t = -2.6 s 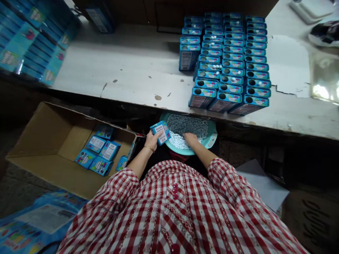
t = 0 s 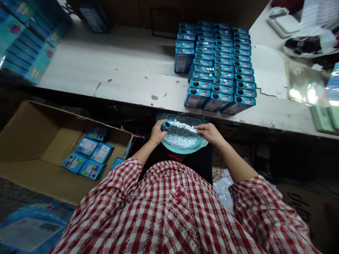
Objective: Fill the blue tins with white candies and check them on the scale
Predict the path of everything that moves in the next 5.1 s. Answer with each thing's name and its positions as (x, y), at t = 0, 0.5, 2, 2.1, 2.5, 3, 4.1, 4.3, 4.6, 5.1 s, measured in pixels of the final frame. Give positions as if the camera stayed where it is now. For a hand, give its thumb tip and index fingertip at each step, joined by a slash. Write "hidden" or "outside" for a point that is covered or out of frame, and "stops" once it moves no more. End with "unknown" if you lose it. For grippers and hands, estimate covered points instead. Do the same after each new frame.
metal scoop: (185, 127) (183, 127) (180, 128) (179, 128) (186, 128) (179, 134) (181, 128) (188, 128) (198, 129) (193, 141)
right hand: (196, 131)/(191, 130) (195, 128)/(191, 128) (191, 127)/(187, 128) (191, 126)/(187, 127) (197, 129)/(191, 129) (187, 137)/(183, 137) (191, 128)/(188, 128) (200, 129)/(195, 129) (210, 133)/(204, 132) (201, 145)/(195, 145)

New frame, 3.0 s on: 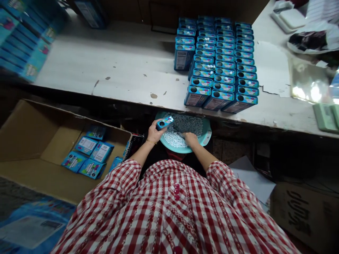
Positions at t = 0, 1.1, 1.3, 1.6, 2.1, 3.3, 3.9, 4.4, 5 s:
metal scoop: (179, 133) (181, 127) (188, 127) (198, 129) (193, 140) (190, 133) (187, 133) (178, 131) (183, 130)
blue candy tin: (165, 123) (172, 127) (170, 126) (167, 124) hidden (181, 64) stops
blue candy tin: (116, 164) (116, 164) (116, 164) (116, 164) hidden (110, 178) (106, 166) (164, 164) (160, 131)
left hand: (166, 128)/(163, 120) (171, 130)/(172, 122) (167, 132)/(170, 123) (164, 130)/(166, 122) unknown
right hand: (187, 136)/(183, 136) (191, 128)/(188, 128) (200, 129)/(195, 129) (210, 133)/(204, 131) (201, 144)/(195, 144) (197, 136)/(195, 135) (194, 135)/(192, 134) (186, 136)/(183, 137) (191, 136)/(188, 134)

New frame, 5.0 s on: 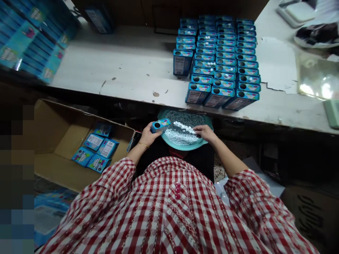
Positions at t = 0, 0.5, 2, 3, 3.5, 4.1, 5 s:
metal scoop: (185, 128) (186, 125) (184, 125) (191, 121) (180, 135) (182, 124) (181, 134)
blue candy tin: (160, 126) (175, 125) (169, 122) (170, 120) (167, 119) (170, 122) (168, 120)
left hand: (163, 132)/(160, 125) (175, 129)/(175, 122) (171, 126)/(170, 118) (171, 125)/(169, 118) (168, 125)/(164, 118) (170, 126)/(170, 119) (169, 126)/(166, 119)
right hand: (193, 133)/(190, 132) (199, 125)/(193, 126) (195, 129)/(190, 128) (201, 123)/(195, 123) (186, 138)/(183, 137) (194, 126)/(189, 127) (187, 137)/(183, 137)

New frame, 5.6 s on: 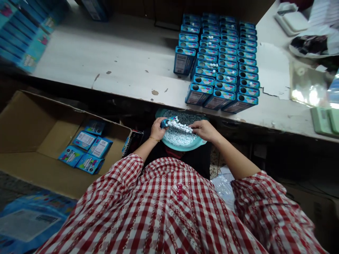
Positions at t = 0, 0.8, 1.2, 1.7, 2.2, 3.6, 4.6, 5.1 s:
metal scoop: (182, 127) (185, 124) (194, 123) (196, 133) (189, 132) (175, 135) (183, 125) (190, 128)
blue candy tin: (168, 122) (169, 123) (167, 124) (172, 85) (181, 68) stops
blue candy tin: hidden hidden hidden hidden hidden (151, 128) (176, 125) (164, 121)
left hand: (168, 126)/(168, 119) (170, 127)/(168, 120) (169, 128)/(165, 120) (174, 93)/(168, 85) (138, 82)/(133, 75) (150, 133)/(141, 123) (173, 130)/(176, 123) (166, 125)/(162, 119)
right hand: (193, 131)/(186, 130) (198, 127)/(194, 127) (204, 128)/(199, 127) (204, 136)/(197, 136) (195, 137)/(191, 134) (182, 138)/(177, 135) (191, 126)/(188, 126) (197, 129)/(194, 129)

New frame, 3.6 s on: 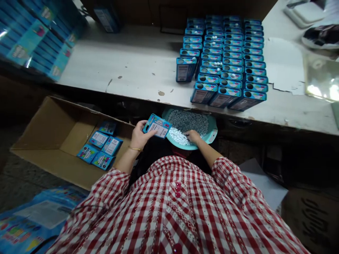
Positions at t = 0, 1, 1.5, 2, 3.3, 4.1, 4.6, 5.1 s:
metal scoop: (182, 135) (189, 124) (196, 126) (182, 134) (184, 131) (187, 123) (190, 122) (182, 132)
blue candy tin: (158, 126) (182, 124) (170, 120) (166, 118) (167, 119) (176, 122) (177, 121) (167, 119)
left hand: (157, 131)/(149, 122) (179, 129)/(182, 122) (172, 124)/(168, 118) (168, 123)/(162, 117) (168, 124)/(163, 118) (175, 126)/(176, 118) (176, 125)/(175, 119) (168, 125)/(164, 118)
right hand: (188, 137)/(183, 135) (197, 123)/(194, 124) (204, 128)/(200, 128) (192, 137)/(188, 137) (190, 133)/(188, 135) (197, 124)/(191, 125) (202, 123)/(199, 125) (189, 134)/(187, 135)

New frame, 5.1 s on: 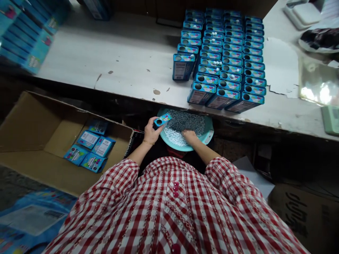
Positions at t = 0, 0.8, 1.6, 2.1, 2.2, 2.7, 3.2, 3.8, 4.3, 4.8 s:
metal scoop: (178, 132) (181, 125) (191, 130) (186, 132) (186, 132) (186, 133) (188, 135) (180, 134) (182, 131) (185, 125)
blue candy tin: (163, 120) (172, 123) (169, 94) (185, 73) stops
blue candy tin: (103, 146) (103, 146) (103, 146) (103, 146) (103, 146) (105, 145) (91, 137) (150, 144) (159, 129) (169, 122)
left hand: (163, 126)/(159, 119) (171, 128)/(171, 120) (171, 101)/(165, 89) (132, 90)/(118, 74) (103, 109)/(89, 99) (114, 146)/(106, 136) (106, 139)/(85, 128) (143, 135)/(152, 135) (151, 129)/(151, 125) (162, 122)/(162, 119)
right hand: (185, 135)/(182, 135) (191, 126)/(188, 126) (198, 134)/(194, 135) (192, 136)/(189, 134) (192, 136)/(189, 133) (192, 136)/(189, 134) (192, 136)/(189, 135) (185, 138)/(182, 136) (190, 134)/(187, 133) (196, 126)/(192, 128)

